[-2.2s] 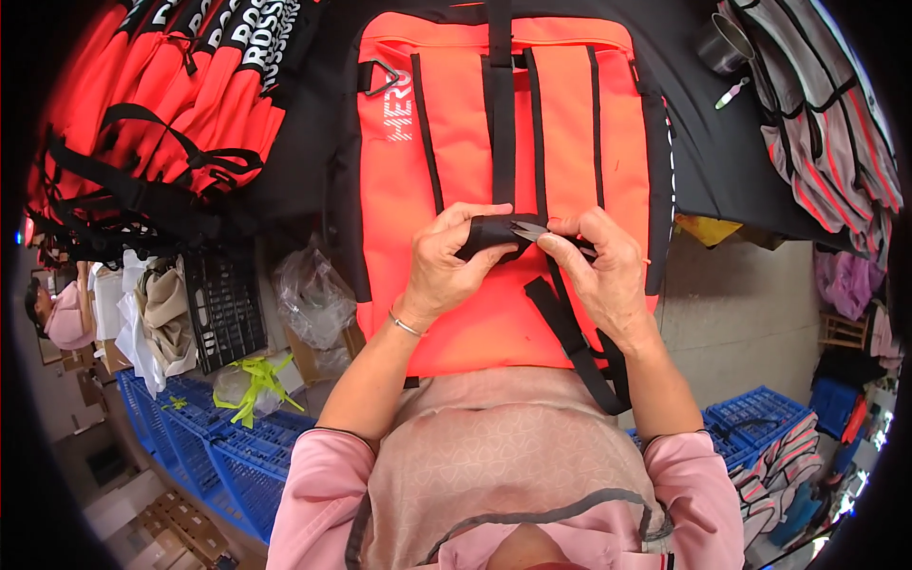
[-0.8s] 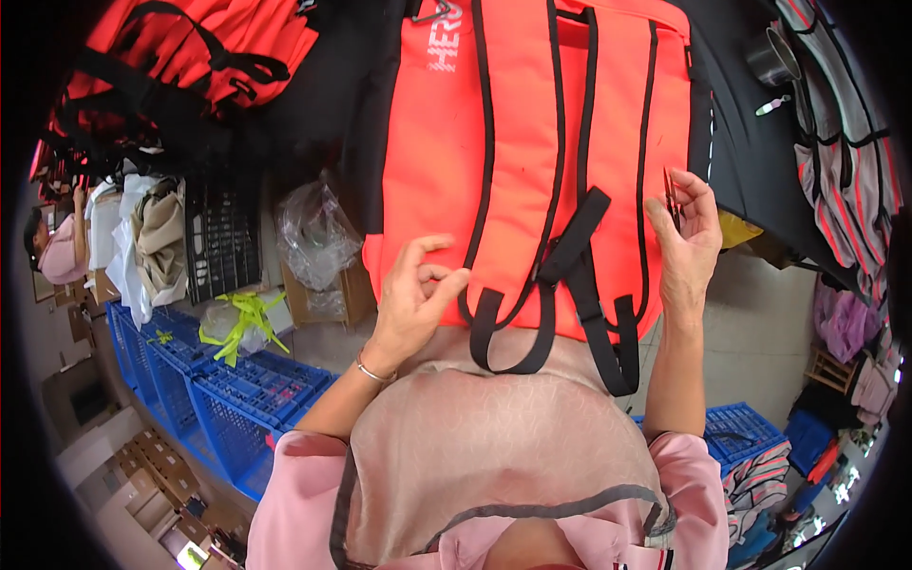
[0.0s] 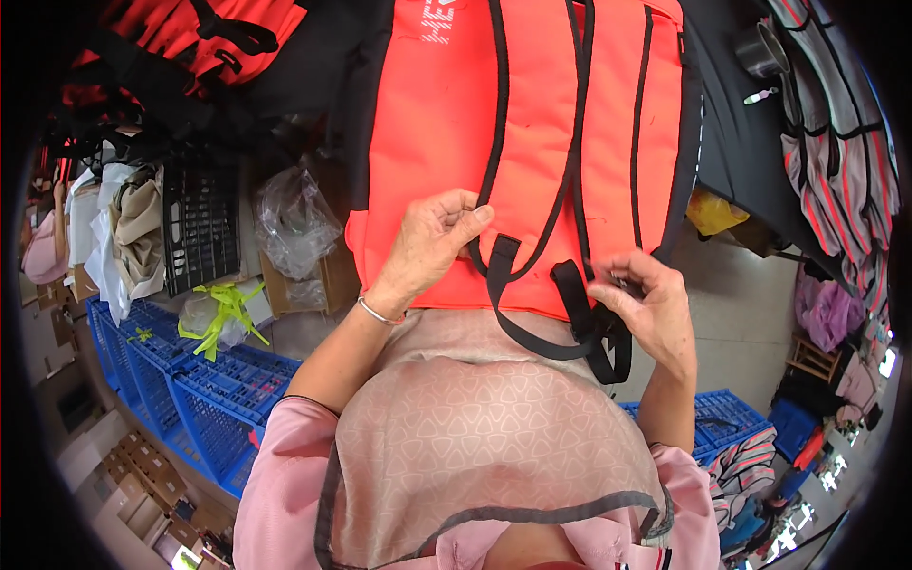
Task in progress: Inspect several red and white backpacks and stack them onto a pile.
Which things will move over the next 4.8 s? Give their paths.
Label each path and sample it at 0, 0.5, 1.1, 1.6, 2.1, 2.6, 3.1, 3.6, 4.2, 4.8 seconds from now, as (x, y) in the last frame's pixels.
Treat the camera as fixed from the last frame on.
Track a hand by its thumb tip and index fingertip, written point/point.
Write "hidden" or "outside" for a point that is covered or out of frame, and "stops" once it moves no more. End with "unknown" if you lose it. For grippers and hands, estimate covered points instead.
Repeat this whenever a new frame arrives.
thread snips with orange cord: (616, 282) (549, 254) (544, 252) (575, 243) (545, 251) (530, 246) (548, 259) (563, 303) (570, 59) (539, 89)
left hand: (490, 208)/(491, 219) (494, 213)/(497, 225) (494, 217)/(496, 226) (496, 212)/(499, 216) (497, 212)/(500, 216) (498, 222)/(496, 231) (497, 219)/(494, 232) (499, 200)/(505, 211) (525, 266)/(502, 265) (383, 99)/(348, 74)
right hand: (591, 291)/(601, 268) (544, 269)/(564, 247) (538, 266)/(558, 244) (564, 250)/(579, 243) (540, 266)/(560, 249) (546, 254)/(559, 241) (551, 270)/(568, 251) (553, 318)/(540, 305) (537, 56)/(533, 42) (507, 88)/(520, 97)

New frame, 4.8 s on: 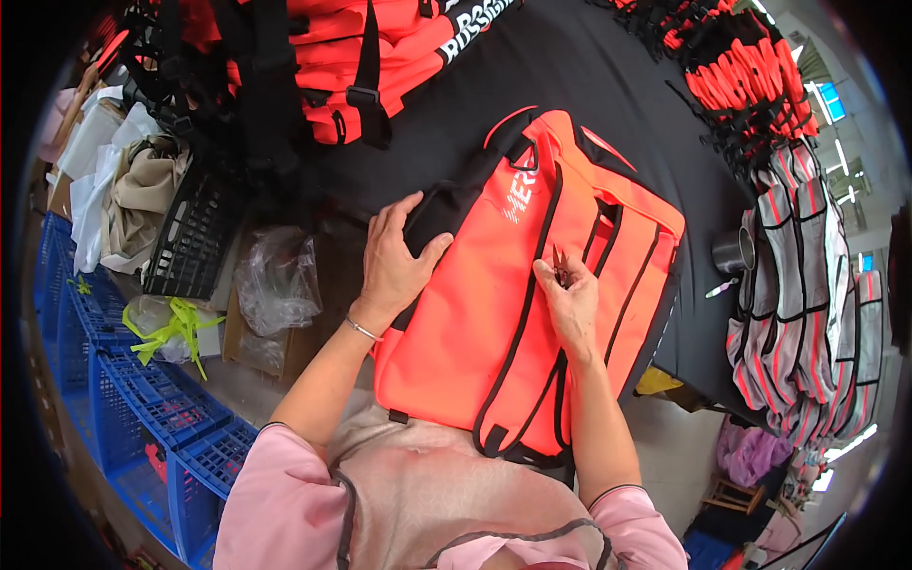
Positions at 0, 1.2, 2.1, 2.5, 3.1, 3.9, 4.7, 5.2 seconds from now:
neon red backpack with black trim: (530, 285) (526, 293) (530, 301) (531, 305) (528, 291) (528, 291) (528, 291) (534, 278)
thread snips with orange cord: (561, 271) (606, 265) (646, 317) (609, 371) (593, 372) (640, 334) (529, 284) (523, 317)
left hand: (441, 233)/(422, 194) (510, 257)/(526, 221) (484, 370)/(503, 336) (493, 409)/(502, 405) (440, 251)/(472, 287) (294, 402)/(300, 394) (350, 272)/(368, 294) (517, 176)/(502, 144)
right hand: (538, 262)/(544, 272) (584, 251)/(578, 255) (633, 316)/(627, 311) (598, 374)/(597, 381) (584, 376)/(586, 388) (626, 323)/(622, 323) (513, 276)/(518, 278) (507, 303)/(513, 306)

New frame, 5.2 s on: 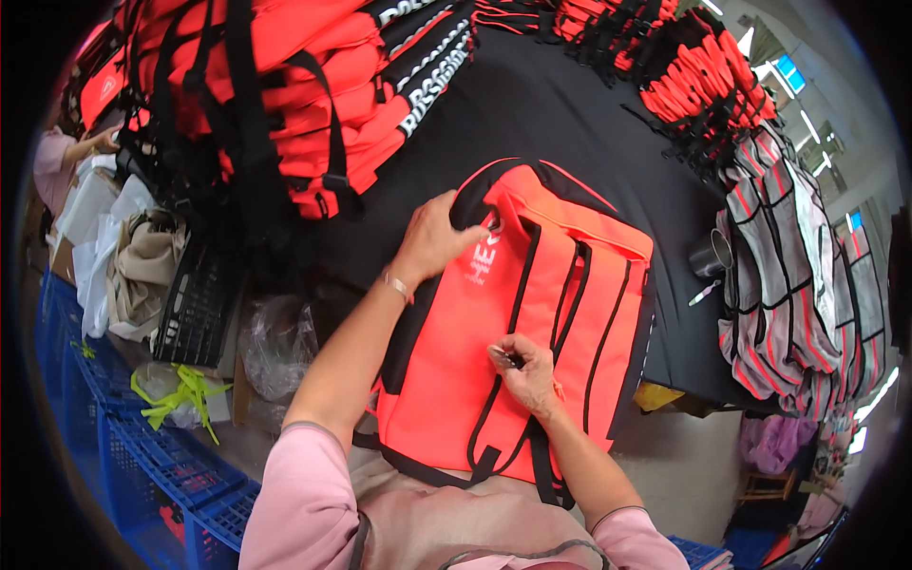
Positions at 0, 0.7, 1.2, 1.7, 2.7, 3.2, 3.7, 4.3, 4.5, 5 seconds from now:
neon red backpack with black trim: (516, 321) (511, 386) (507, 326) (505, 328) (481, 316) (473, 303) (463, 303) (456, 292) (449, 298) (477, 306)
thread snips with orange cord: (510, 358) (601, 291) (661, 295) (649, 321) (671, 284) stops
green and white toothbrush: (704, 294) (704, 294) (704, 294) (704, 294) (700, 316) (734, 269) (713, 259) (726, 277) stops
left hand: (482, 230)/(465, 202) (477, 317)/(512, 294) (431, 228)/(405, 199) (417, 216)/(406, 221) (421, 187)/(405, 200) (438, 164)/(427, 156) (294, 358)/(267, 317) (314, 347)/(313, 289) (309, 323)/(308, 278) (605, 288)/(631, 235)
right hand: (492, 348)/(499, 350) (573, 292)/(588, 263) (646, 283)/(652, 274) (639, 319)/(646, 308) (695, 325)/(701, 325) (736, 285)/(740, 279) (723, 265)/(719, 261) (735, 282)/(732, 280) (737, 286)/(733, 283) (732, 295)/(734, 287)

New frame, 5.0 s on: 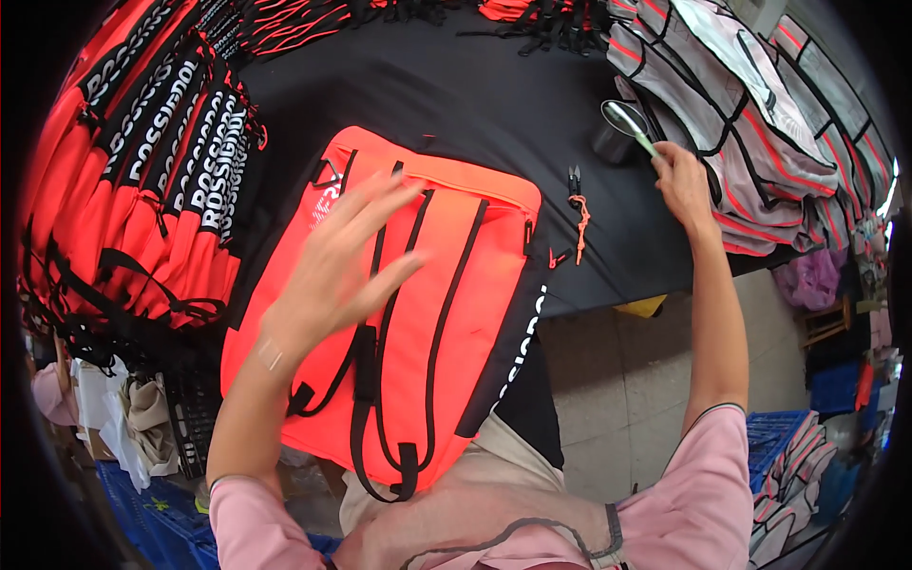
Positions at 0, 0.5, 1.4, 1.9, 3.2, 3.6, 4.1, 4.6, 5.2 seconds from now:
green and white toothbrush: (638, 135) (521, 217) (494, 218) (535, 229) (407, 193) (398, 189) (379, 186) (438, 195) (513, 202)
left hand: (420, 259)/(415, 186) (466, 283)/(457, 242) (465, 282)/(458, 245) (462, 283)/(456, 247) (381, 261)/(381, 221) (383, 260)/(382, 219) (382, 257)/(380, 216) (378, 258)/(376, 218) (371, 257)/(367, 215)
right hand: (656, 159)/(655, 148) (554, 232)/(552, 220) (532, 224)/(536, 222) (572, 233)/(571, 231) (443, 200)/(445, 195) (428, 195)/(433, 193) (413, 190)/(416, 188) (478, 198)/(480, 192) (557, 204)/(562, 200)

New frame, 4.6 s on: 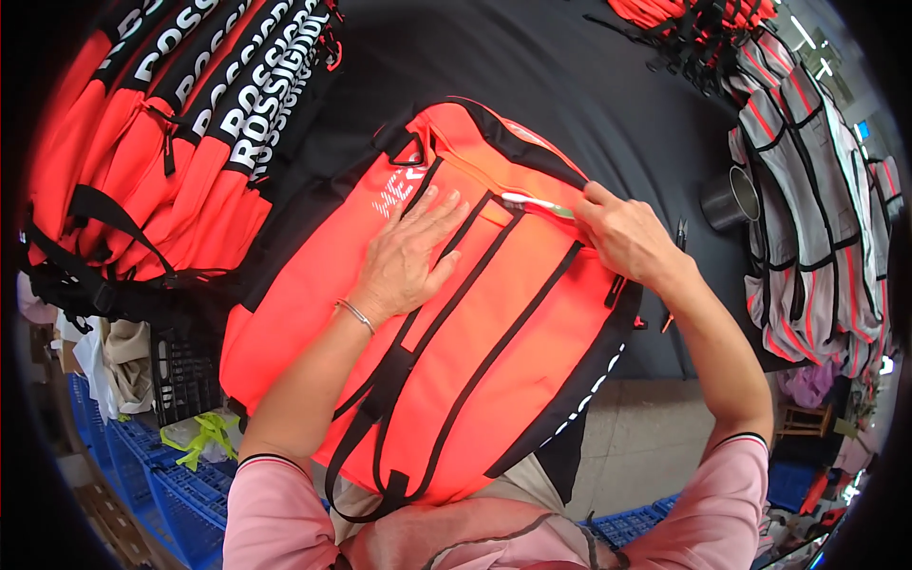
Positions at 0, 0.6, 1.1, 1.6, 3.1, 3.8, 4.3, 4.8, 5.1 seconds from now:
neon red backpack with black trim: (428, 302) (428, 302) (428, 302) (428, 302) (442, 321) (474, 318) (479, 327) (629, 139) (526, 162)
green and white toothbrush: (553, 208) (638, 254) (594, 239) (547, 176) (723, 273) (727, 298) stops
left hand: (454, 253)/(465, 204) (446, 250)/(458, 199) (461, 313)/(503, 306) (474, 317)/(509, 311) (270, 281)/(293, 249) (302, 402)/(297, 397) (351, 375)/(330, 337) (283, 231)/(292, 210) (216, 297)/(243, 282)
right hand: (591, 225)/(595, 220) (673, 270)/(680, 269) (631, 256)/(626, 249) (586, 202)/(586, 195) (734, 297)/(742, 282) (630, 353)/(629, 360) (631, 345)/(637, 319) (855, 349)/(823, 354) (814, 326)/(796, 312)

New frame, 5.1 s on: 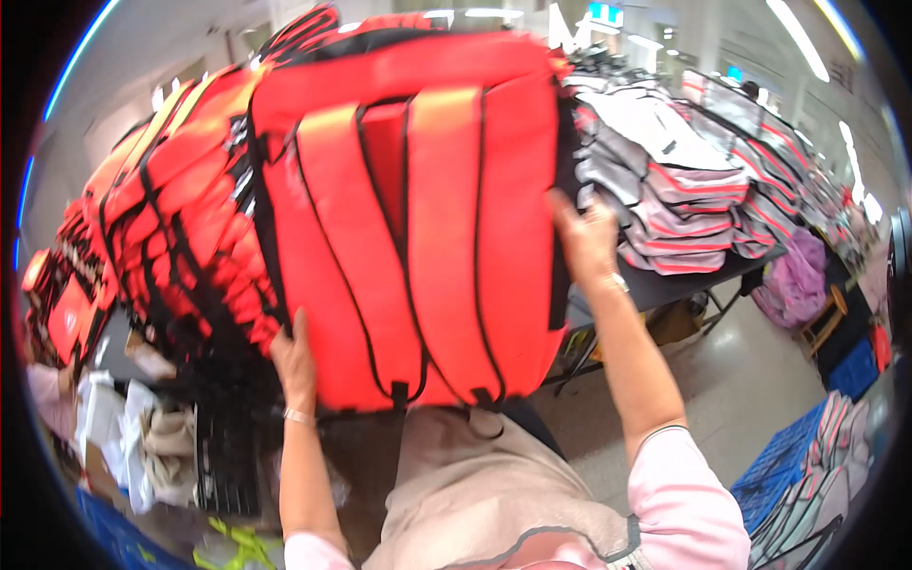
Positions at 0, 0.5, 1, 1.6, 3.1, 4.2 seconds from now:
neon red backpack with black trim: (413, 228) (417, 327) (406, 324) (405, 328) (399, 308) (313, 126)
left hand: (295, 306)/(304, 312) (307, 391)/(311, 381) (315, 401)/(320, 394) (318, 417)/(314, 405) (311, 349)/(273, 329) (247, 84)/(223, 73)
right hand: (549, 196)/(556, 204) (491, 308)/(501, 284) (468, 308)/(481, 283) (472, 313)/(486, 287) (491, 271)/(508, 268) (450, 110)/(438, 116)

